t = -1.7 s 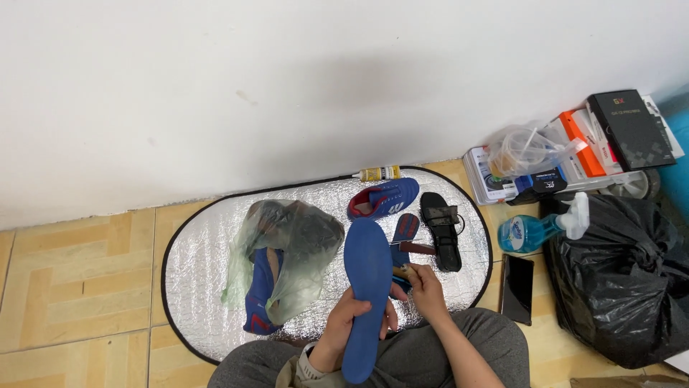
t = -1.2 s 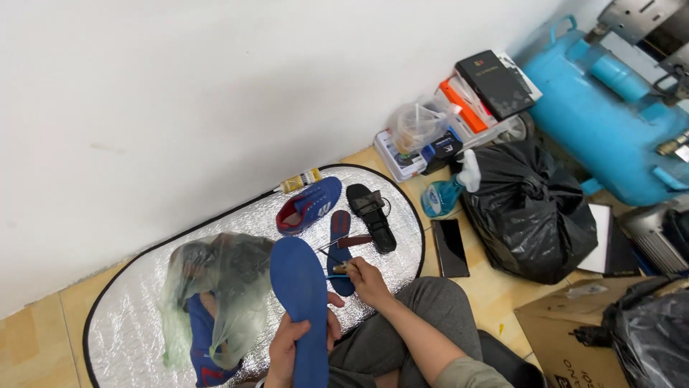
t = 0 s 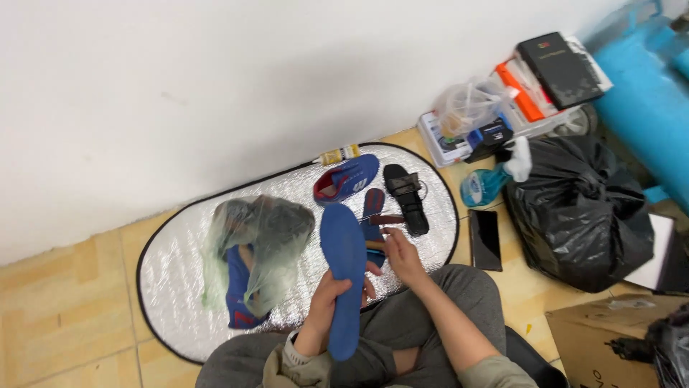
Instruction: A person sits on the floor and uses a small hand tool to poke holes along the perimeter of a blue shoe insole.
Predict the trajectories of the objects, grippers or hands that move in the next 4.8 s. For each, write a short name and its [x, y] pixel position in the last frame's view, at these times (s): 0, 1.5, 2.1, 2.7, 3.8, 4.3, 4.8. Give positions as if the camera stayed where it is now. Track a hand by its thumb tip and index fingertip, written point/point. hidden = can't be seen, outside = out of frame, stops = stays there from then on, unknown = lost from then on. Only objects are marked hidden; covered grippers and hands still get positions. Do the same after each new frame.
blue shoe insole: [346, 277] [312, 294] [321, 291] [323, 293] stops
awl with pale wooden handle: hidden [343, 259] [358, 233] [358, 253] [352, 249] [348, 245] [348, 253]
left hand: [348, 282]/[368, 265] [280, 280]/[336, 276] [294, 271]/[344, 281] [297, 272]/[344, 282] [292, 273]/[344, 280] [292, 276]/[341, 280] [296, 278]/[344, 285]
right hand: [390, 239]/[383, 232] [348, 245]/[336, 246] [358, 232]/[347, 237] [358, 239]/[352, 245] [360, 244]/[341, 245] [364, 242]/[337, 238] [358, 248]/[337, 245]

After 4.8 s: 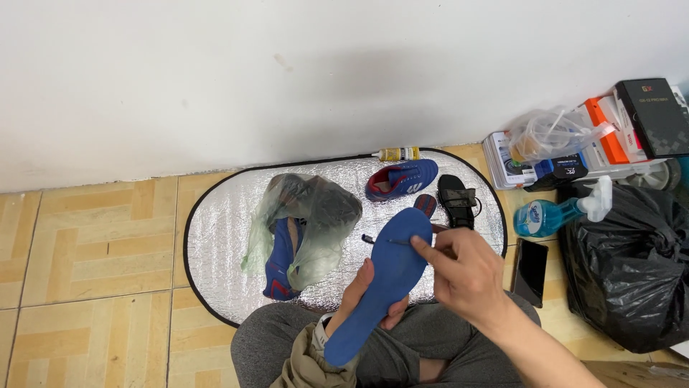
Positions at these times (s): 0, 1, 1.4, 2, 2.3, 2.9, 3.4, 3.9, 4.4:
blue shoe insole: [385, 283] [385, 282] [383, 284] [382, 270] [374, 254] [356, 257] stops
awl with pale wooden handle: [426, 248] [435, 257] [437, 269] [470, 250] [425, 283] [417, 299] stops
left hand: [365, 259]/[407, 279] [359, 253]/[405, 274] [359, 256]/[405, 275] [357, 256]/[408, 277] [340, 245]/[395, 237] [340, 248]/[368, 230] [343, 247]/[361, 224] stops
right hand: [437, 246]/[419, 237] [437, 260]/[419, 257] [436, 257]/[432, 262] [470, 243]/[465, 231] [431, 269]/[417, 271] [400, 303]/[391, 289] stops

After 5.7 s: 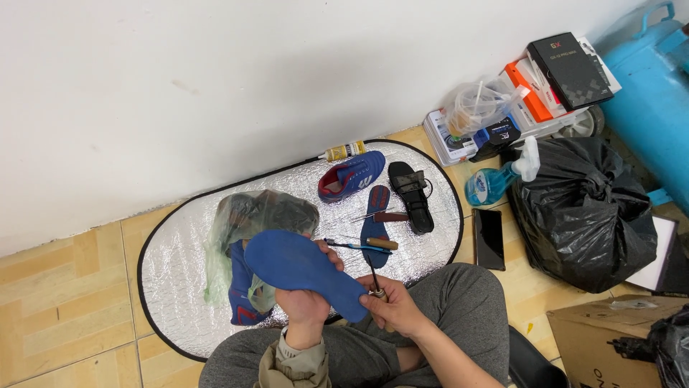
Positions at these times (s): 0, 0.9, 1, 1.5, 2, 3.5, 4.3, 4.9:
blue shoe insole: [306, 269] [306, 270] [306, 269] [306, 269] [307, 270] [337, 260] [399, 291] [351, 264]
awl with pale wooden handle: [378, 291] [378, 291] [377, 291] [378, 291] [378, 291] [396, 301] [417, 308] [400, 273]
left hand: [292, 260]/[307, 236] [292, 259]/[308, 235] [291, 258]/[307, 235] [295, 260]/[307, 236] [296, 260]/[308, 236] [325, 273]/[365, 245] [397, 314]/[410, 328] [338, 267]/[367, 287]
right hand: [362, 300]/[354, 287] [361, 300]/[353, 287] [361, 300]/[353, 288] [360, 301]/[353, 289] [360, 301]/[353, 289] [380, 306]/[373, 293] [416, 300]/[404, 293] [404, 277]/[394, 268]

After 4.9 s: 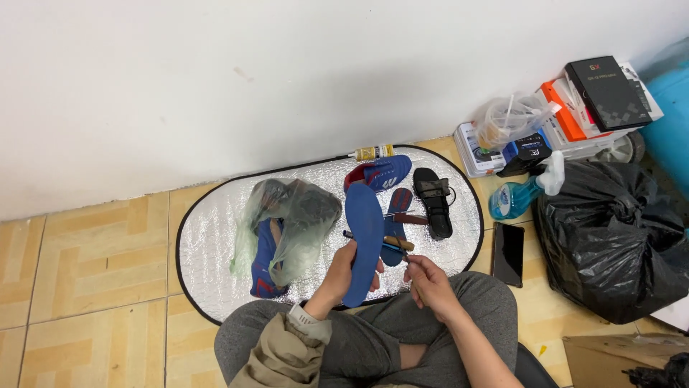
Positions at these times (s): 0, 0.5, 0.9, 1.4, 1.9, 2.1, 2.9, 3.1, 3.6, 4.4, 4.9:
blue shoe insole: [365, 241] [357, 231] [362, 232] [470, 277] [429, 245] [362, 217] [332, 236] [332, 239] [332, 244] [331, 248] [341, 247]
awl with pale wooden handle: [410, 262] [403, 242] [399, 244] [393, 256] [407, 242] [415, 235] [380, 207] [388, 202] [393, 210] [381, 223] [393, 221]
left hand: [352, 241]/[377, 265] [351, 235]/[365, 237] [355, 236]/[372, 232] [457, 277]/[456, 312] [415, 247]/[438, 268] [346, 222]/[373, 223] [316, 227]/[337, 250] [316, 230]/[352, 229] [316, 237]/[363, 224] [319, 237]/[360, 219] [325, 228]/[335, 268]
right hand: [414, 265]/[405, 257] [407, 251]/[410, 230] [400, 252]/[401, 240] [392, 264]/[398, 261] [409, 263]/[409, 259] [416, 248]/[416, 233] [403, 203]/[395, 196] [408, 203]/[399, 199] [413, 207]/[406, 207] [413, 212]/[405, 214] [422, 213]/[413, 214]

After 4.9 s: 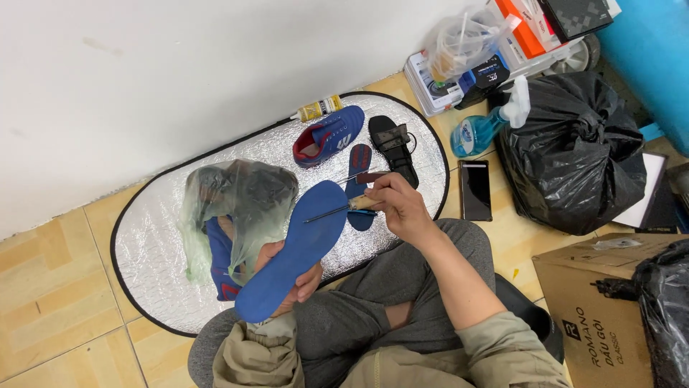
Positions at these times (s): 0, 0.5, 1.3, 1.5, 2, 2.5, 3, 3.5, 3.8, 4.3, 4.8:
awl with pale wooden handle: [348, 207] [346, 211] [349, 212] [346, 222] [345, 212] [343, 212] [340, 209] [339, 213] [345, 208] [320, 203] [315, 214]
left hand: [273, 233]/[296, 274] [295, 235]/[319, 269] [275, 246]/[305, 269] [273, 252]/[306, 260] [274, 249]/[312, 230] [267, 247]/[300, 248] [263, 250]/[299, 250] [273, 250]/[312, 225] [270, 242]/[305, 259] [277, 245]/[302, 254] [289, 240]/[315, 254]
right hand: [377, 191]/[368, 195] [372, 201]/[365, 200] [373, 201]/[364, 203] [369, 208]/[362, 210] [367, 201]/[362, 202] [363, 203]/[359, 201] [359, 204]/[355, 201] [358, 206]/[354, 202] [363, 201]/[359, 197] [338, 184]/[331, 183] [332, 184]/[324, 191]

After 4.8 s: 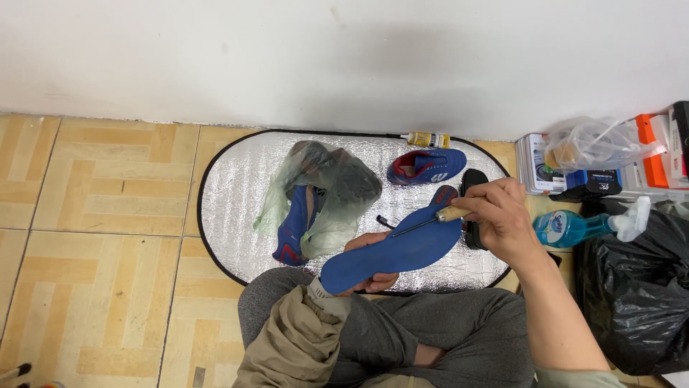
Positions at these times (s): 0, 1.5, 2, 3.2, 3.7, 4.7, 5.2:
awl with pale wooden handle: [435, 218] [439, 212] [434, 217] [441, 216] [439, 215] [420, 249] [417, 255]
left hand: [382, 229]/[404, 252] [379, 231]/[404, 233] [379, 231]/[404, 232] [379, 233]/[418, 231] [381, 228]/[421, 226] [384, 237]/[412, 232] [386, 238]/[406, 247]
right hand: [466, 200]/[456, 202] [465, 202]/[455, 200] [463, 202]/[455, 201] [465, 206]/[455, 206] [467, 207]/[457, 205] [427, 258]/[413, 232] [424, 269]/[410, 239]

